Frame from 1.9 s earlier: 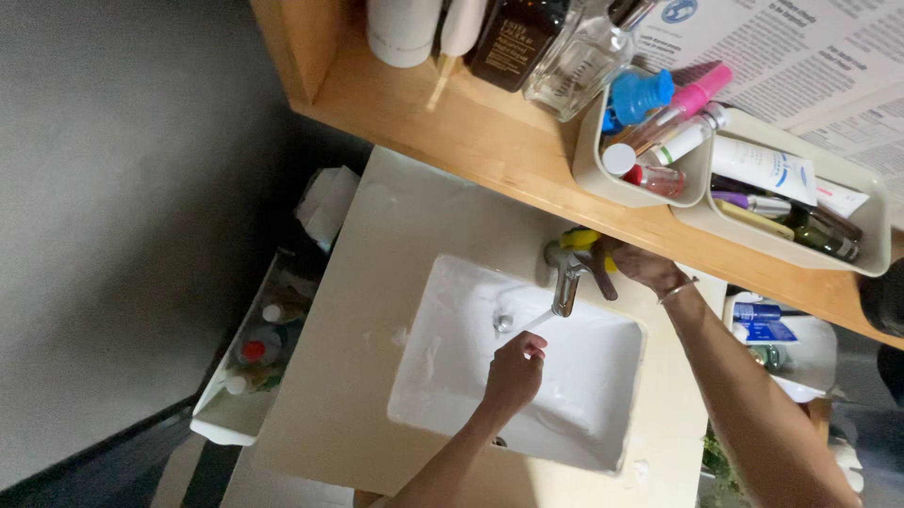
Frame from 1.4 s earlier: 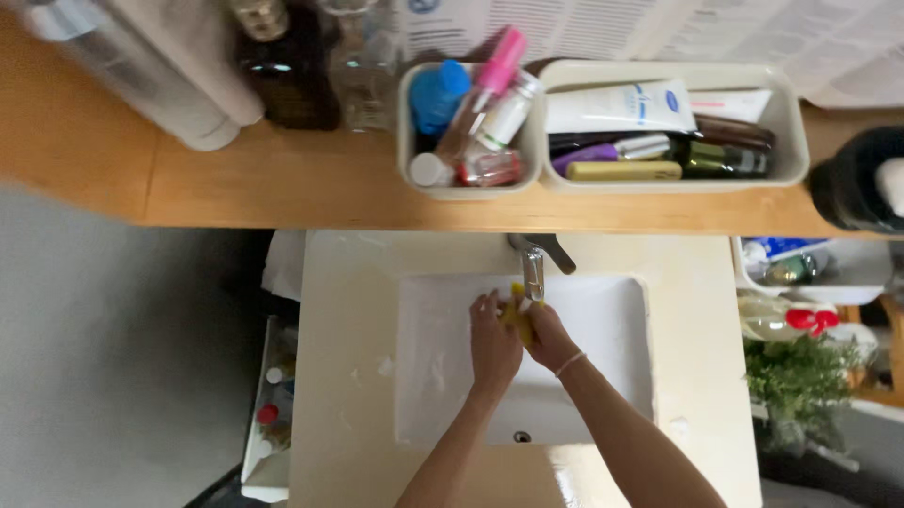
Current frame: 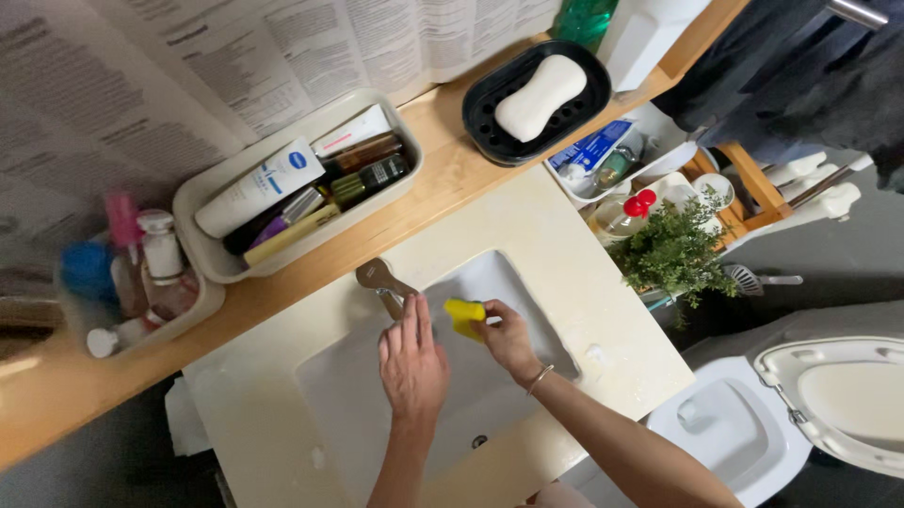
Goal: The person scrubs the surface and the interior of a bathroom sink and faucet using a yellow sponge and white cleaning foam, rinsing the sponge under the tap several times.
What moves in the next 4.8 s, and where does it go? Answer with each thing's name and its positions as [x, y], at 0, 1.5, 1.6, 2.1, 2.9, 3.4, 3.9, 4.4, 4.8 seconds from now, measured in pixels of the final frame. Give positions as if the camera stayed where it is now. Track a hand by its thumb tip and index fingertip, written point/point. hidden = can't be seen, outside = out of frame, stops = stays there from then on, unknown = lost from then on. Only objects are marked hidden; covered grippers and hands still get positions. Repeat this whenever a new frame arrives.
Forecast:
yellow and green sponge: [465, 316] hidden hidden hidden hidden hidden [332, 365] [404, 357] [425, 352]
chrome faucet lever handle: [384, 279] [393, 287] [393, 287] [393, 287] [393, 287] [393, 287] [393, 287] [372, 295] [370, 295]
left hand: [432, 345]/[419, 300] [309, 391]/[310, 368] [296, 399]/[292, 373] [341, 380]/[345, 357] [330, 393]/[335, 379] [312, 414]/[315, 400] [326, 422]/[335, 409] [401, 354]/[392, 345] [401, 336]/[413, 329]
right hand: [476, 321]/[476, 314] [299, 296]/[296, 282] [295, 300]/[289, 285] [530, 165]/[528, 159] [392, 226]/[383, 220] [310, 285]/[311, 278] [348, 386]/[345, 382] [424, 308]/[411, 305] [404, 295]/[393, 313]

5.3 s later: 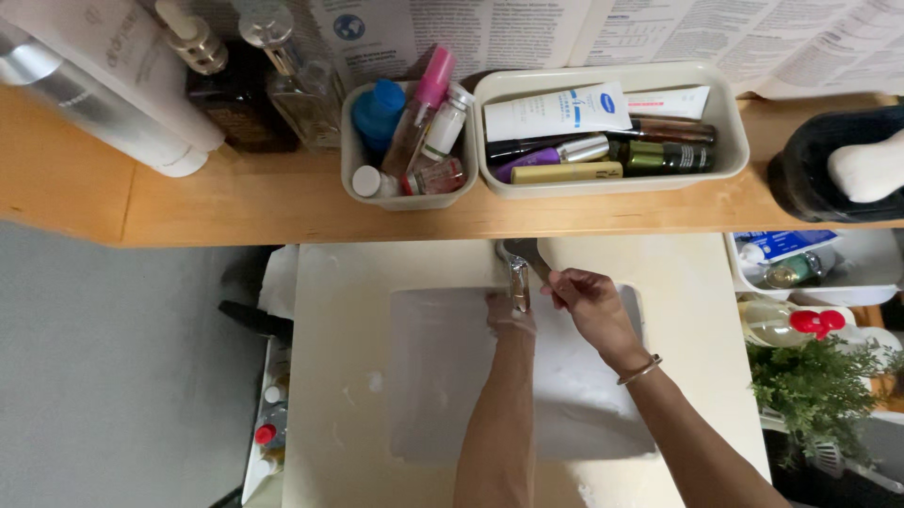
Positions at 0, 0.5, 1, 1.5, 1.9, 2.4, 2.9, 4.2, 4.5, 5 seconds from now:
yellow and green sponge: [513, 330] [501, 332] [487, 334] [304, 254] [369, 274] [449, 300] [528, 325] [513, 314] [520, 330] [547, 340]
chrome faucet lever handle: [530, 255] [552, 246] stops
left hand: [497, 288]/[508, 286] [519, 314]/[526, 345] [489, 345]/[477, 324] [317, 251]/[303, 255] [378, 215]/[371, 214] [436, 244]/[434, 240] [520, 323]/[522, 308] [487, 329]/[479, 315] [531, 291]/[528, 296] [561, 272]/[561, 281]
right hand: [554, 278]/[545, 293] [573, 348]/[559, 352] [583, 381]/[569, 383] [575, 387]/[561, 383] [580, 398]/[564, 394] [571, 415]/[551, 409] [600, 404]/[583, 385] [517, 303]/[504, 297] [511, 303]/[501, 298] [519, 309]/[514, 314]

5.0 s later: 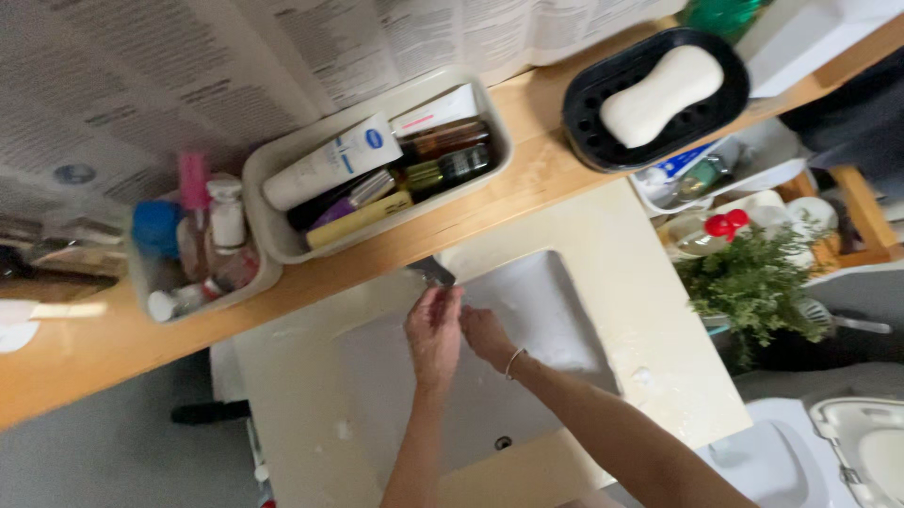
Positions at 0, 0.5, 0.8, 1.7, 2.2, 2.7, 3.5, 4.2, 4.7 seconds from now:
yellow and green sponge: [487, 343] [513, 348] [526, 289] [591, 195] [640, 273] [679, 357] [568, 440] [495, 332] [473, 313]
left hand: [450, 287]/[457, 294] [471, 327]/[470, 345] [460, 394]/[461, 399] [514, 379]/[511, 384] [539, 417]/[534, 420] [510, 461]/[505, 461] [478, 463]/[478, 462] [461, 296]/[463, 291] [453, 284]/[460, 291]
right hand: [463, 318]/[462, 324] [520, 353]/[521, 347] [549, 292]/[535, 278] [599, 208]/[602, 184] [641, 303]/[635, 277] [694, 382]/[679, 353] [578, 462]/[575, 448] [501, 345]/[498, 324] [474, 323]/[469, 312]

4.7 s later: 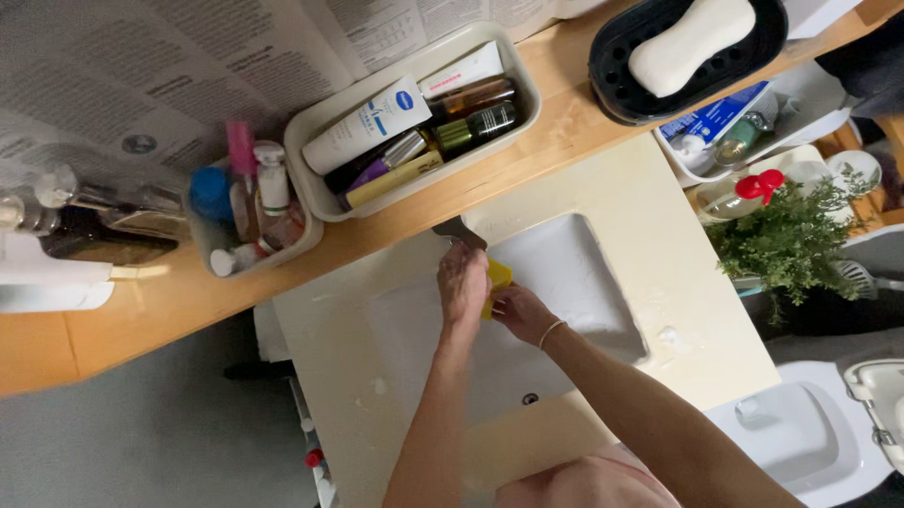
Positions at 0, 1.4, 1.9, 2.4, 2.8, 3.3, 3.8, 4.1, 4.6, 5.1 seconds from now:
yellow and green sponge: [496, 282] hidden [533, 355] [586, 174] [590, 176] [641, 316] [606, 365] [488, 428] [697, 361] [607, 417]
left hand: [478, 251]/[485, 259] [496, 270]/[491, 282] [497, 327]/[492, 340] [478, 332]/[477, 345] [490, 321]/[488, 336] [524, 351]/[514, 365] [503, 390]/[498, 400] [464, 405]/[461, 414] [451, 408]/[450, 416] [465, 399]/[463, 409]
right hand: [496, 293]/[492, 281] [517, 279]/[508, 287] [532, 291]/[536, 320] [602, 190]/[592, 165] [594, 173]/[582, 159] [660, 332]/[635, 313] [612, 387]/[611, 357] [498, 455]/[492, 420] [701, 373]/[706, 355] [616, 436]/[616, 417]

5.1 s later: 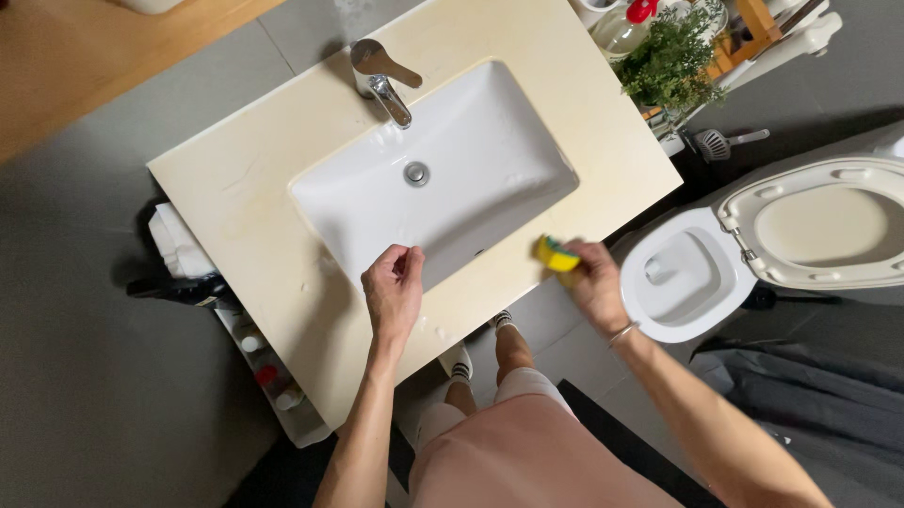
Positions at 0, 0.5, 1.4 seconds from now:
yellow and green sponge: [557, 255] [401, 351] [411, 150]
chrome faucet lever handle: [381, 63] [381, 63] [374, 31]
left hand: [417, 249]/[416, 264] [391, 250]/[394, 260] [405, 143]/[405, 150]
right hand: [567, 272]/[564, 252] [417, 344]/[406, 333] [406, 49]/[402, 72]

